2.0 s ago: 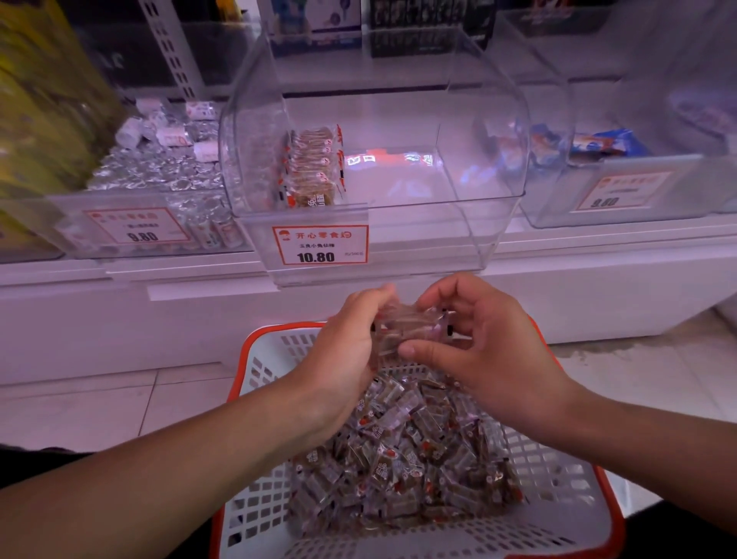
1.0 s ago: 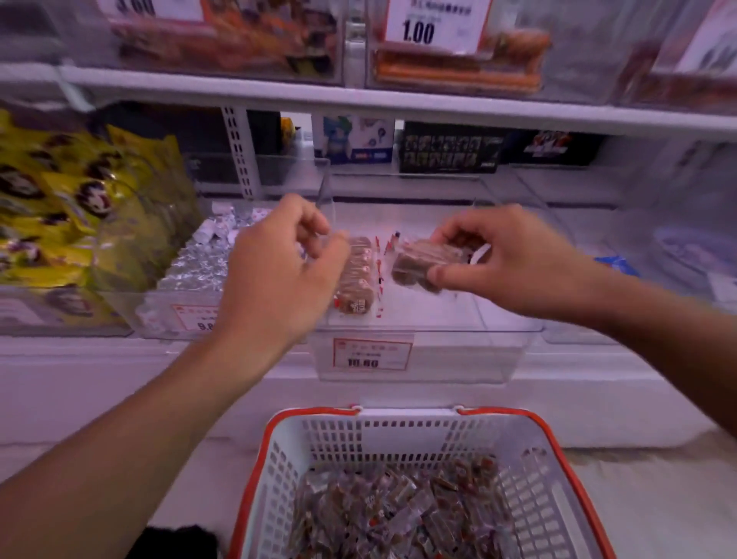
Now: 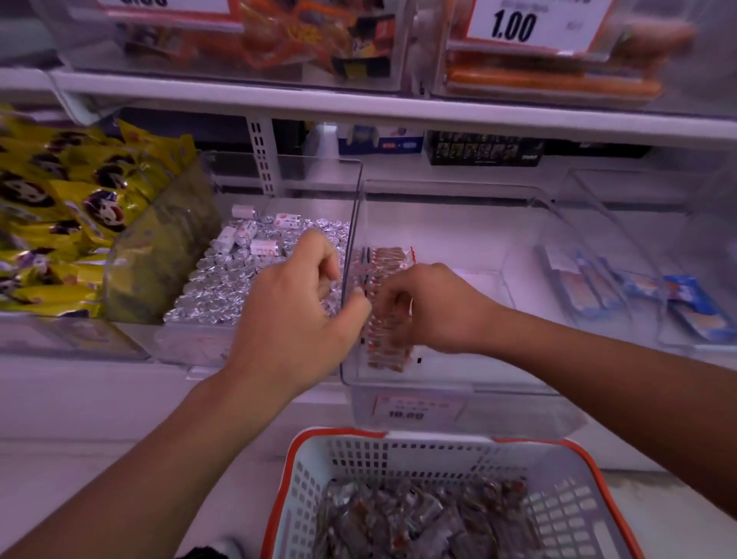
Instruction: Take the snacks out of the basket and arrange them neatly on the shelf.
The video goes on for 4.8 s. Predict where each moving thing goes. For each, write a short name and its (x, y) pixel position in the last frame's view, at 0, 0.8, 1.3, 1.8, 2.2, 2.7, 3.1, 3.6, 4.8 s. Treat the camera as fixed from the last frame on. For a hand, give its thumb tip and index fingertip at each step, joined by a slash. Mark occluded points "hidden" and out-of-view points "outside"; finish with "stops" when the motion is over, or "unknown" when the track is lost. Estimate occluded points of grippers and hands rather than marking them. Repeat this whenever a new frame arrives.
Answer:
bunch of clear-wrapped brown snacks: hidden hidden hidden hidden hidden outside outside outside (428, 518)
left hand: (357, 291)/(332, 284) outside outside outside outside outside outside (415, 537)/(432, 550) (409, 492)/(418, 495)
right hand: (395, 337)/(389, 320) outside outside outside outside outside outside outside/(441, 558) (428, 547)/(428, 473)

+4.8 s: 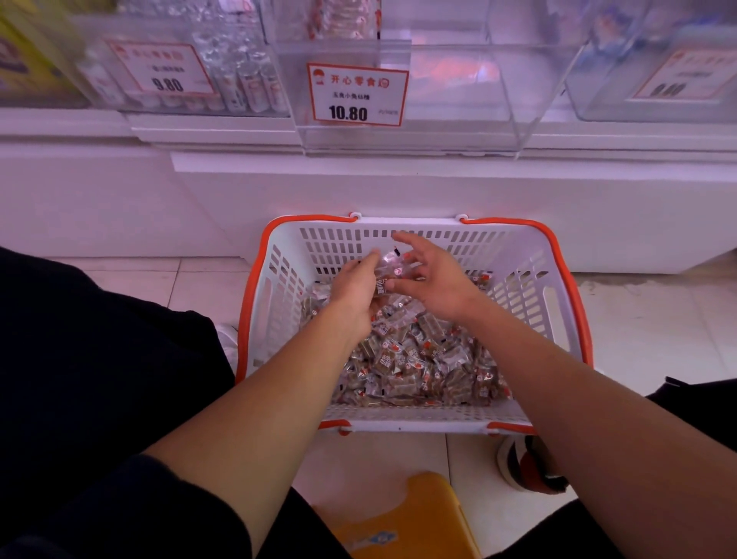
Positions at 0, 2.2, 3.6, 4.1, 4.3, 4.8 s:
bunch of clear-wrapped brown snacks: (390, 272) hidden (367, 35) (329, 8) (332, 15) hidden

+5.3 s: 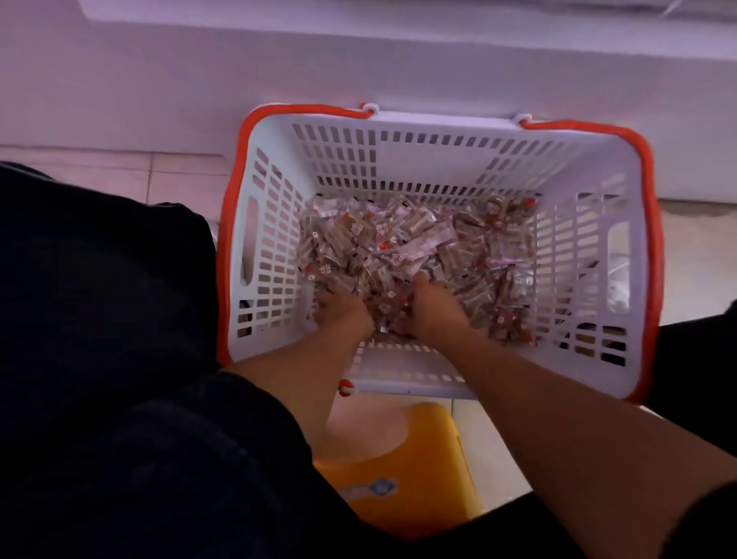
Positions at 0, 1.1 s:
left hand: (361, 315)/(325, 285) (377, 131)/(477, 115)
right hand: (405, 317)/(420, 283) (523, 63)/(519, 0)

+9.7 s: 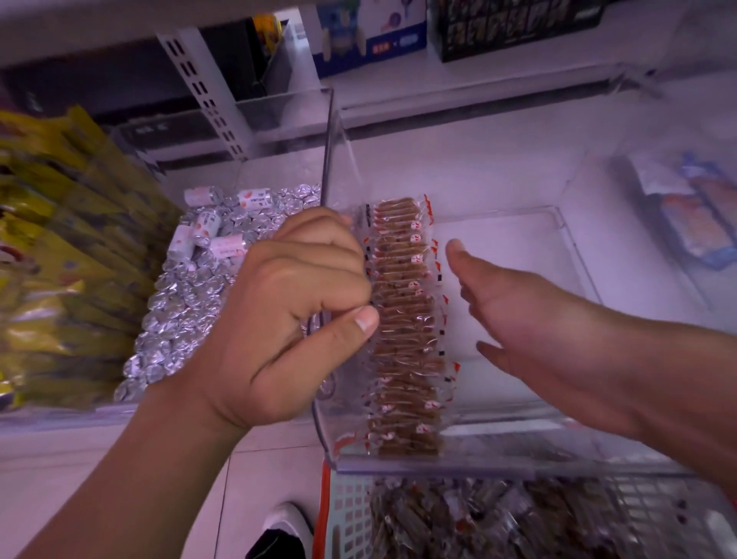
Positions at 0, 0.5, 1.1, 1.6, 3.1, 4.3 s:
left hand: (375, 288)/(333, 326) (386, 299)/(332, 332) outside outside/(404, 552) outside outside
right hand: (440, 240)/(427, 279) (408, 163)/(403, 204) (664, 557)/(623, 547) outside/(538, 542) outside outside

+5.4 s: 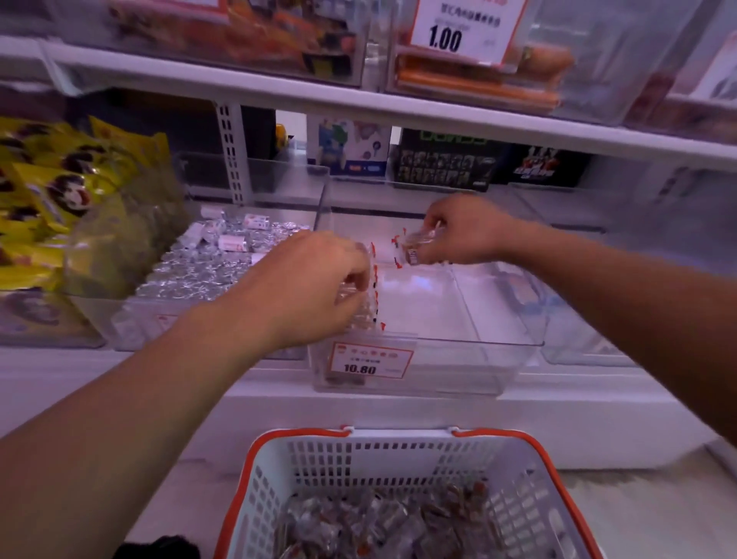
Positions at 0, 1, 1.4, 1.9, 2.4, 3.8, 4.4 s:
bunch of clear-wrapped brown snacks: (417, 247) (396, 259) (401, 263) (401, 263) (401, 263) hidden hidden
left hand: (368, 291)/(371, 282) (318, 262)/(291, 282) (324, 252)/(299, 247) (376, 346)/(387, 336) (413, 361)/(429, 332) outside outside
right hand: (408, 252)/(428, 243) (391, 266)/(414, 259) (392, 251)/(417, 242) (467, 360)/(467, 359) (509, 373)/(507, 377) outside outside

